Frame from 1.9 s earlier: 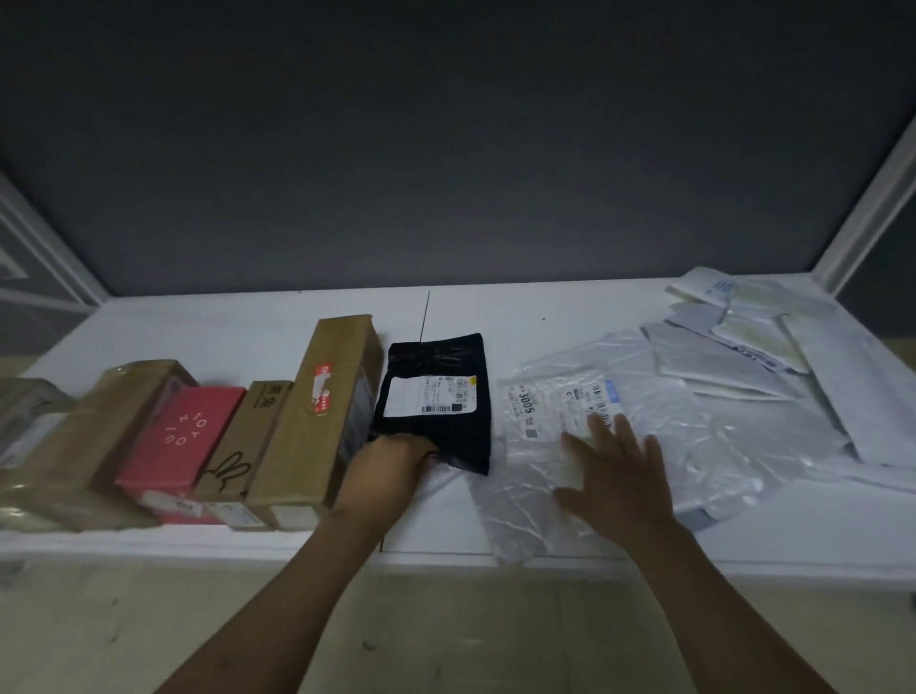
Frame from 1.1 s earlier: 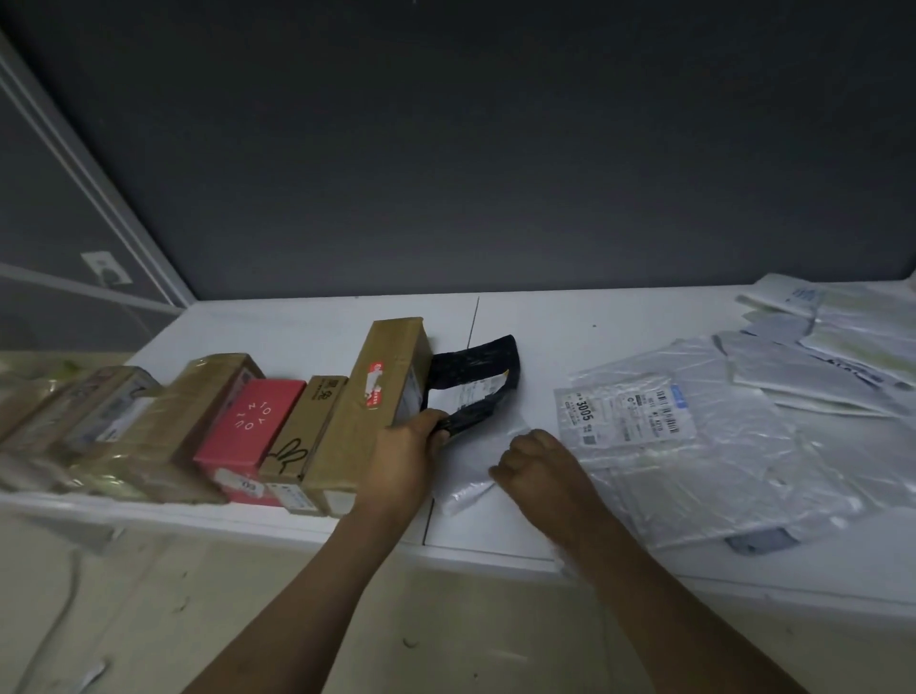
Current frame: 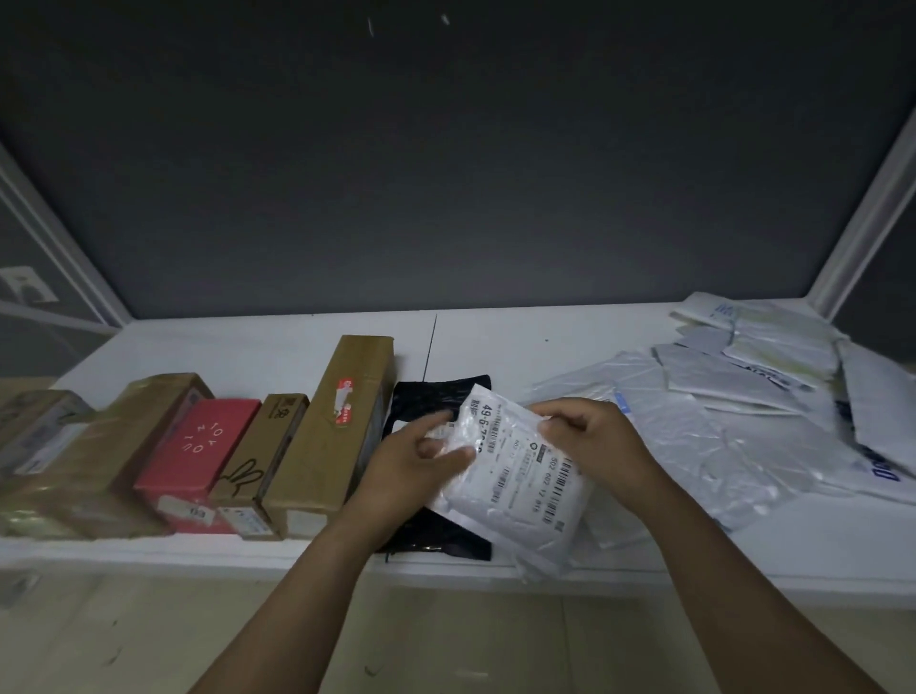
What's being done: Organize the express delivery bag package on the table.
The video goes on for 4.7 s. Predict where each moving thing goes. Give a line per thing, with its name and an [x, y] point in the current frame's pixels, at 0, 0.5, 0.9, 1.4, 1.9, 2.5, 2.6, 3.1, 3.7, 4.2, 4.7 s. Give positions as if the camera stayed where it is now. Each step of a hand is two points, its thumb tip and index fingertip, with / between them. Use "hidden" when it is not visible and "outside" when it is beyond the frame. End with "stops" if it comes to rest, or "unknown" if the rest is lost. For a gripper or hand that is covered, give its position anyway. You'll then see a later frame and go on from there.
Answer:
small white mailer labeled 49-6: [512, 472] [487, 438] [455, 487] [464, 472] [447, 486] stops
small white mailer labeled 3005: [608, 401] [608, 401] [608, 401] [608, 401] [656, 421] [640, 446] [622, 469] [543, 482] [539, 502] [526, 481] [522, 478]
long white mailer labeled 6813: [594, 515] [594, 515] [594, 515] [594, 515] [594, 515] [594, 515] [594, 515] [594, 515] [594, 515] [581, 553] [611, 527]
left hand: [471, 445]/[464, 419] [468, 466]/[437, 442] [469, 530]/[450, 468] [535, 496]/[523, 446] [584, 451]/[571, 447] [556, 451]/[537, 413] [524, 437]/[488, 398] [480, 522]/[462, 469] [491, 523]/[500, 488] [494, 496]/[490, 478] [485, 477]/[487, 493]
right hand: [544, 424]/[524, 415] [530, 447]/[532, 410] [489, 479]/[484, 455] [572, 475]/[591, 430] [635, 510]/[675, 421] [630, 450]/[632, 420] [628, 453]/[634, 415] [572, 465]/[586, 425] [569, 492]/[575, 458] [556, 583]/[558, 500] [627, 517]/[630, 523]

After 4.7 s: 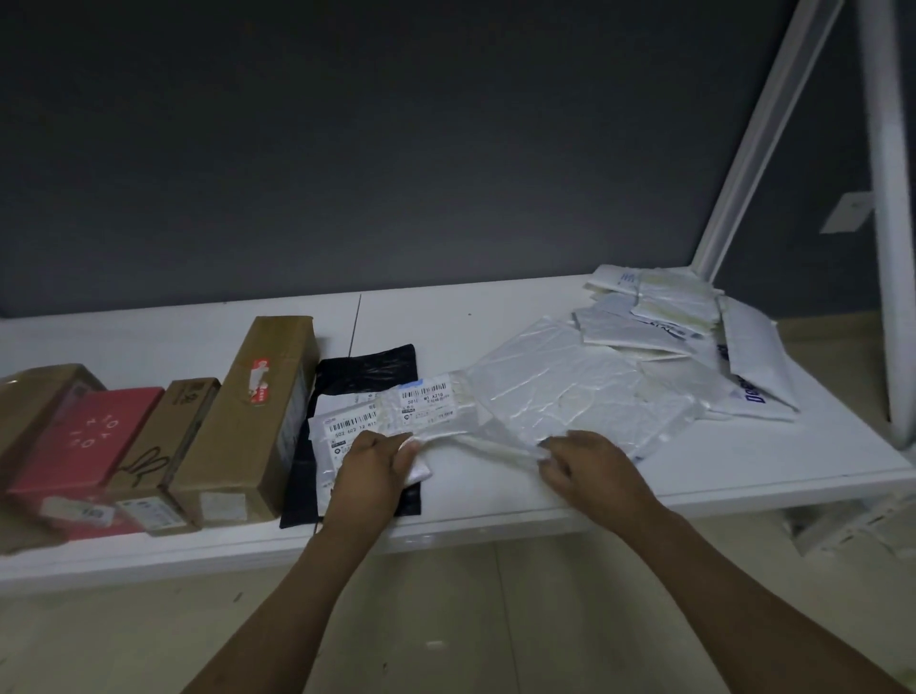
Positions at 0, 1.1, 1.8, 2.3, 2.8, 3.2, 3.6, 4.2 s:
small white mailer labeled 49-6: [355, 446] [355, 446] [355, 446] [355, 446] [355, 446] [354, 428] [361, 437] [273, 345]
small white mailer labeled 3005: [426, 411] [436, 438] [436, 438] [436, 438] [425, 432] [404, 434] [393, 441] [310, 341]
long white mailer labeled 6813: [508, 444] [497, 423] [458, 385] [520, 314] [520, 402] [487, 411] [468, 421] [421, 413]
left hand: [409, 440]/[414, 457] [492, 424]/[484, 424] [395, 378]/[383, 355] [469, 363]/[463, 341] [415, 426]/[406, 395] [406, 484]/[388, 433] [387, 451]/[345, 406] [297, 363]/[287, 346]
right hand: [541, 459]/[545, 466] [517, 468]/[516, 444] [528, 450]/[564, 389] [557, 309]/[544, 322] [549, 411]/[546, 390] [525, 428]/[520, 397] [511, 437]/[501, 434] [457, 438]/[454, 417]

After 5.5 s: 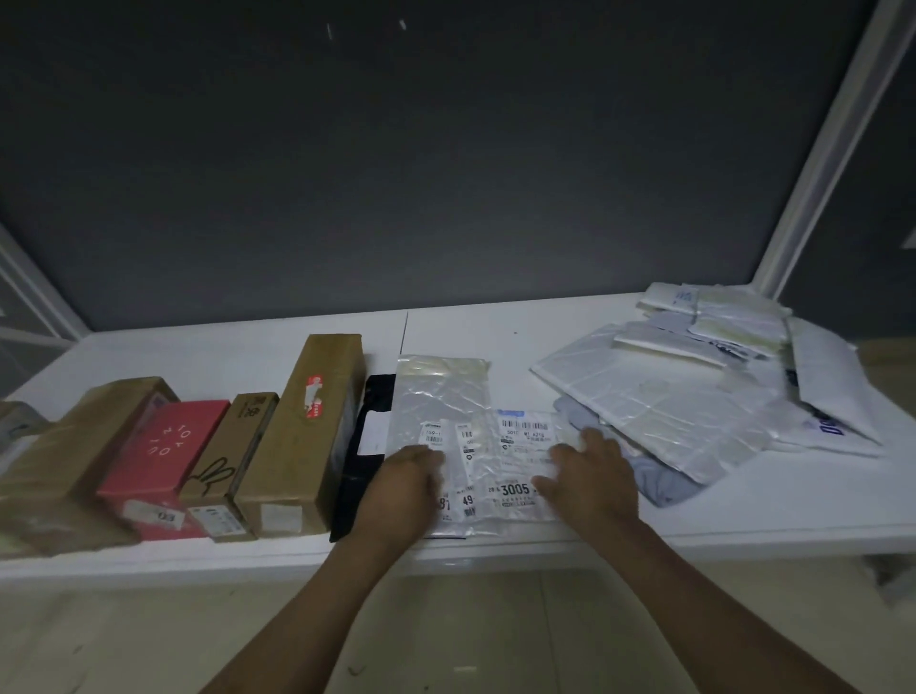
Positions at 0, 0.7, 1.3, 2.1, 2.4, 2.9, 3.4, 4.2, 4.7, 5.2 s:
small white mailer labeled 49-6: [469, 472] [472, 446] stops
small white mailer labeled 3005: [522, 465] [539, 479] [539, 479] [539, 479] [539, 479] [539, 479] [539, 479] outside [543, 559] [539, 444]
large white bubble mailer with red-marked label: [658, 401] [643, 382] [591, 382] [590, 361] [578, 432] [551, 448] [570, 430] stops
left hand: [427, 473]/[433, 488] [592, 438]/[581, 393] [615, 381]/[576, 344] [536, 374]/[539, 366] [536, 449]/[507, 406] [522, 488]/[498, 454] [550, 563]/[529, 498] [543, 565]/[527, 494] [502, 462]/[499, 440] [527, 501]/[522, 479]
right hand: [533, 467]/[551, 441] [668, 474]/[671, 454] [709, 397]/[689, 388] [654, 407]/[646, 403] [651, 443]/[654, 437] [611, 502]/[622, 470] outside outside [597, 498]/[617, 496] [582, 477]/[575, 462]

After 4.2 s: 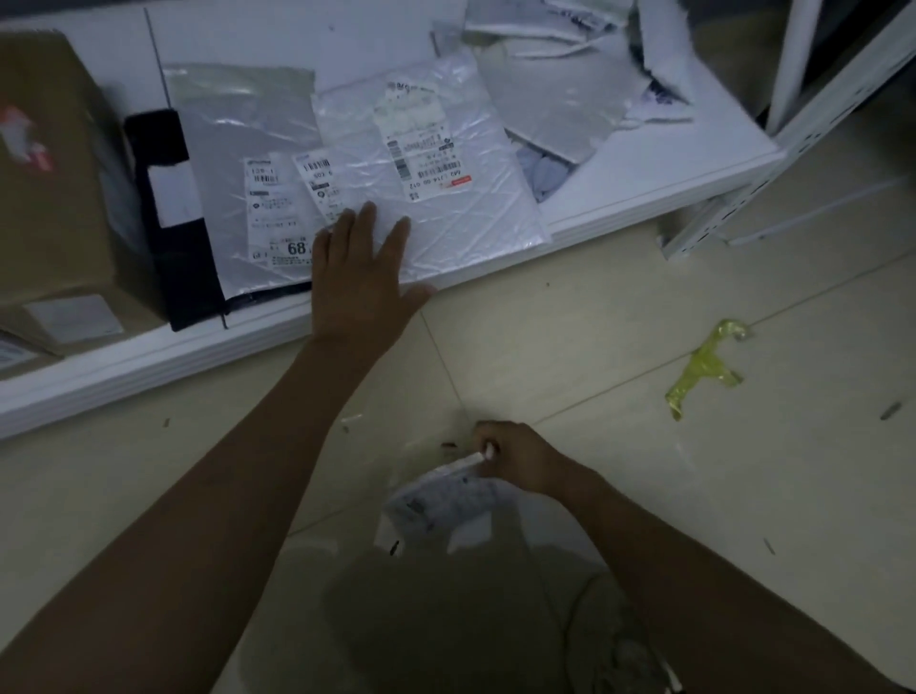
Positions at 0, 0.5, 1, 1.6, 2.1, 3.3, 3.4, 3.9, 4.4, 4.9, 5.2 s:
small white mailer labeled 49-6: [318, 186] [318, 186] [318, 186] [324, 193] [177, 70] [398, 165] [410, 167] [428, 139] [428, 139] hidden hidden
small white mailer labeled 3005: [447, 497] [430, 261] [400, 115] [467, 149] [385, 182] [357, 156] stops
large white bubble mailer with red-marked label: [426, 169] [426, 169] [426, 169] [426, 169] [365, 204] [331, 151] stops
white bubble mailer labeled 6403: [551, 97] [551, 97] [551, 97] [551, 97] [551, 97] [551, 97] [551, 97] [577, 46] outside [552, 37] [561, 99]
left hand: [427, 284]/[395, 221] [359, 155]/[348, 135] [401, 200]/[390, 179] [323, 228]/[292, 199] [144, 148]/[137, 119] [367, 192]/[349, 184] [375, 168]/[361, 144] [485, 199]/[447, 185] [537, 12]/outside [443, 37]/[440, 30] [478, 57]/[491, 59]
right hand: [479, 470]/[483, 463] [476, 182]/[497, 172] [457, 163]/[445, 152] [511, 156]/[506, 152] [429, 190]/[449, 200] [423, 188]/[439, 160] [441, 169]/[452, 151] [578, 91]/[561, 76] outside [598, 50]/[600, 40] [562, 95]/[580, 12]

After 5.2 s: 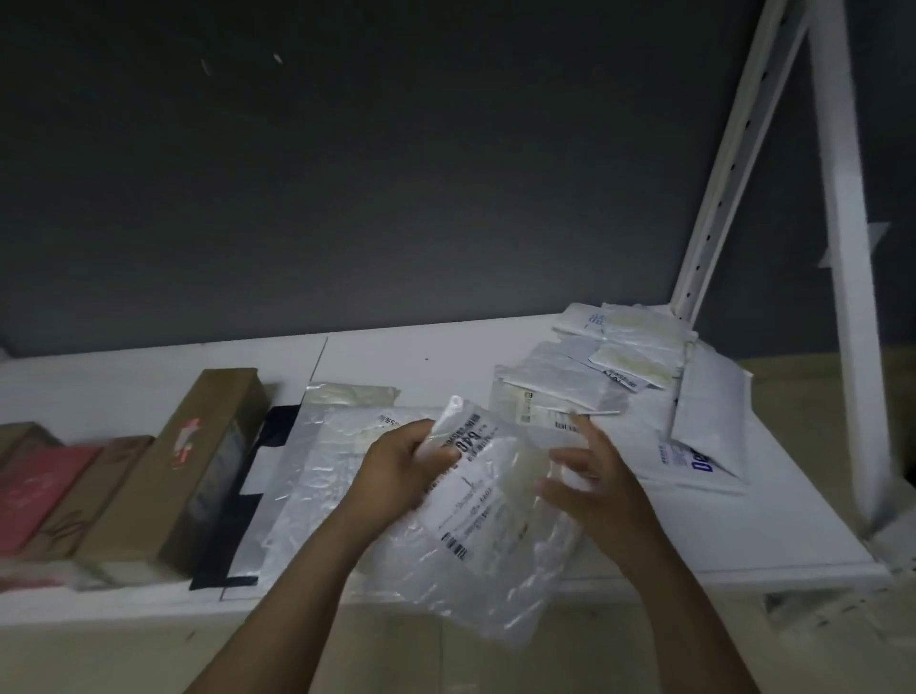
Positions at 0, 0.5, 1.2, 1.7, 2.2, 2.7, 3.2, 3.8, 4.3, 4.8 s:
small white mailer labeled 49-6: hidden hidden [369, 492] [284, 409] [392, 437] [458, 496] [438, 504] stops
small white mailer labeled 3005: [350, 498] [350, 498] [347, 480] [242, 397] [325, 416] [409, 469] [379, 489] stops
white bubble mailer labeled 6403: [479, 518] [473, 509] [448, 469] [360, 503] [367, 513] stops
white bubble mailer with yellow-marked label: [551, 408] [551, 408] [551, 408] [551, 408] [551, 408] [551, 408] [551, 408] [551, 397] [510, 440] [506, 386]
left hand: [453, 448]/[458, 455] [398, 472]/[358, 433] [383, 517]/[351, 509] [252, 430]/[241, 433] [360, 447]/[346, 437] [438, 504]/[380, 444] [409, 484]/[391, 453] [493, 450]/[470, 458] [458, 417]/[456, 403] [434, 400]/[437, 374]
right hand: [528, 483]/[555, 419] [538, 471]/[528, 474] [526, 465]/[521, 452] [444, 491]/[456, 453] [451, 511]/[455, 512] [472, 516]/[476, 468] [563, 501]/[569, 463] [608, 433]/[603, 446] [587, 486]/[571, 473] [544, 442]/[524, 435]

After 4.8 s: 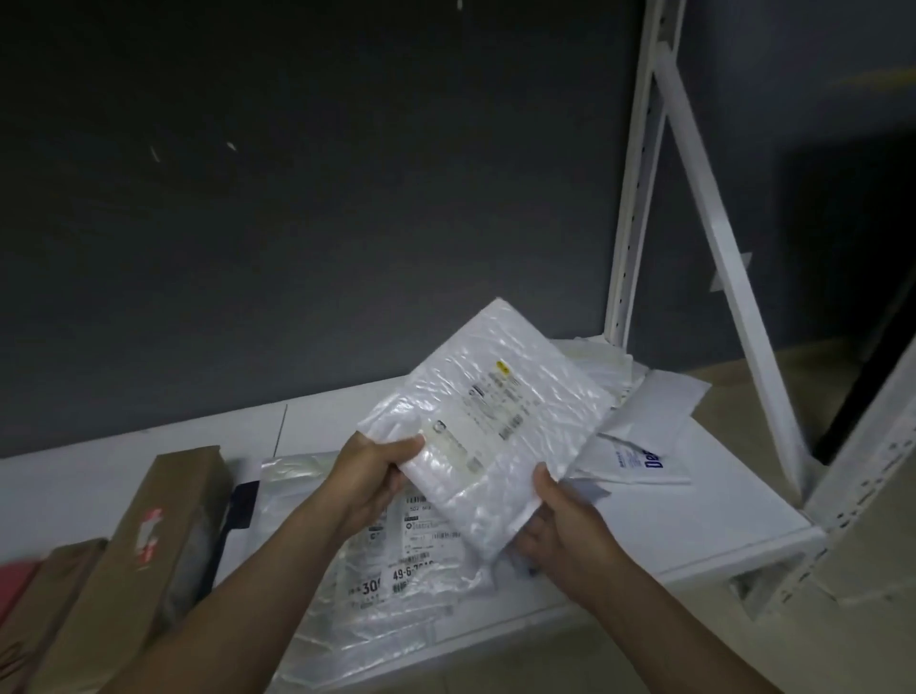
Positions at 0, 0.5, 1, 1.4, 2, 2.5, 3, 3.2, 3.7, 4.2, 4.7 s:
small white mailer labeled 49-6: [437, 544] [437, 544] [437, 544] [428, 495] [442, 513] [444, 545] stops
small white mailer labeled 3005: [372, 558] [372, 558] [372, 558] [382, 495] [386, 525] [394, 517] [394, 517] [394, 517] [394, 517] [394, 517] [391, 496]
white bubble mailer with yellow-marked label: [487, 422] [435, 470] [251, 484] [230, 483] [347, 528] [375, 523] stops
gray plastic mailer bag: [523, 512] [523, 512] [523, 512] [523, 512] [523, 512] [523, 512] [537, 490] [545, 485] [497, 502] [502, 510] [496, 476]
left hand: [424, 444]/[423, 419] [385, 486]/[383, 471] [221, 508]/[216, 487] [208, 516]/[205, 488] [348, 568]/[315, 555] [335, 542]/[326, 507] [471, 587]/[461, 523] [474, 572]/[452, 527] [447, 462]/[443, 454] [465, 508]/[432, 464] [420, 527]/[342, 475]
right hand: [532, 467]/[511, 465] [493, 479]/[490, 474] [390, 615]/[402, 558] [442, 525]/[437, 516] [439, 544]/[428, 523] [420, 566]/[431, 541] [565, 545]/[561, 546] [588, 518]/[584, 517] [587, 515]/[564, 500] [538, 552]/[523, 530] [544, 525]/[528, 501]

